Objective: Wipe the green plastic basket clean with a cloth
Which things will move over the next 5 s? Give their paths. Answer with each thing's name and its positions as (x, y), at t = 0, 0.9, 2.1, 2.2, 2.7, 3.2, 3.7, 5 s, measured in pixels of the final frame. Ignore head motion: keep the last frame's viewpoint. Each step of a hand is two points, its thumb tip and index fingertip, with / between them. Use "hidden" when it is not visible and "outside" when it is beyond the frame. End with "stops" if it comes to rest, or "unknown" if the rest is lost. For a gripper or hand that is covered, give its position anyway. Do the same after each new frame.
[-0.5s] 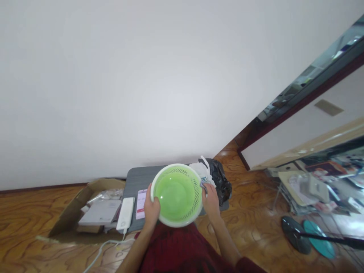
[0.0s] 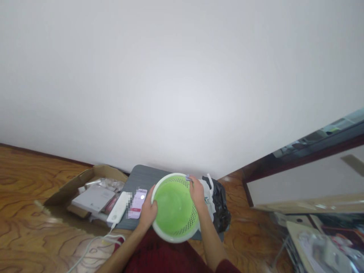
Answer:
green plastic basket with white rim: (176, 208) (175, 209) (175, 207) (175, 207) (175, 205) (175, 204) (174, 204) (172, 201)
small gray-purple cloth: (188, 179) (197, 190) (198, 218) (197, 220) (202, 196) (198, 221) (189, 230) (199, 204)
right hand: (192, 182)/(187, 177) (201, 194)/(196, 188) (200, 225)/(197, 218) (199, 228)/(196, 221) (204, 201)/(201, 195) (201, 228)/(197, 221) (195, 240)/(188, 232) (203, 209)/(197, 204)

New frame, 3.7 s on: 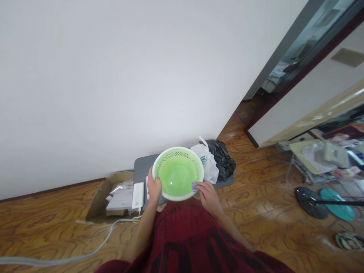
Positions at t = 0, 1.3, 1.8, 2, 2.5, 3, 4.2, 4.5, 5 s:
small gray-purple cloth: (195, 186) (197, 164) (198, 167) (198, 168) (196, 181) (199, 167) (200, 175) (199, 173) (198, 162)
left hand: (157, 177)/(152, 167) (157, 176)/(151, 166) (157, 176)/(151, 168) (160, 178)/(147, 176) (165, 190)/(150, 188) (166, 191)/(152, 186) (167, 188)/(162, 186) stops
right hand: (202, 190)/(194, 188) (202, 166)/(195, 165) (203, 169)/(198, 168) (204, 171)/(198, 170) (201, 182)/(195, 182) (204, 170)/(198, 168) (206, 177)/(200, 175) (205, 175)/(199, 174) (203, 165)/(197, 164)

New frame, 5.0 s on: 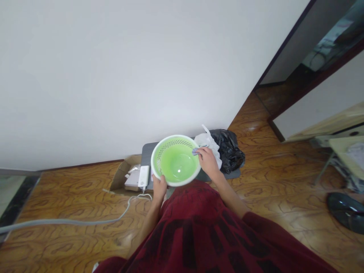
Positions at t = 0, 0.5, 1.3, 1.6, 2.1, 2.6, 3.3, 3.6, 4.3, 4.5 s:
small gray-purple cloth: (195, 152) (197, 161) (197, 164) (196, 153) (197, 163) (198, 154) (195, 166) (197, 155) (196, 158) (197, 152)
left hand: (163, 175)/(160, 172) (166, 172)/(164, 170) (170, 175)/(172, 181) (170, 175)/(172, 181) (169, 175)/(171, 178) (170, 174)/(173, 179) (169, 173)/(175, 183) stops
right hand: (200, 154)/(194, 153) (202, 164)/(196, 162) (202, 167)/(196, 166) (202, 156)/(196, 155) (202, 167)/(197, 164) (202, 157)/(197, 155) (201, 169)/(194, 167) (202, 158)/(196, 157) (201, 161)/(196, 159) (202, 155)/(197, 153)

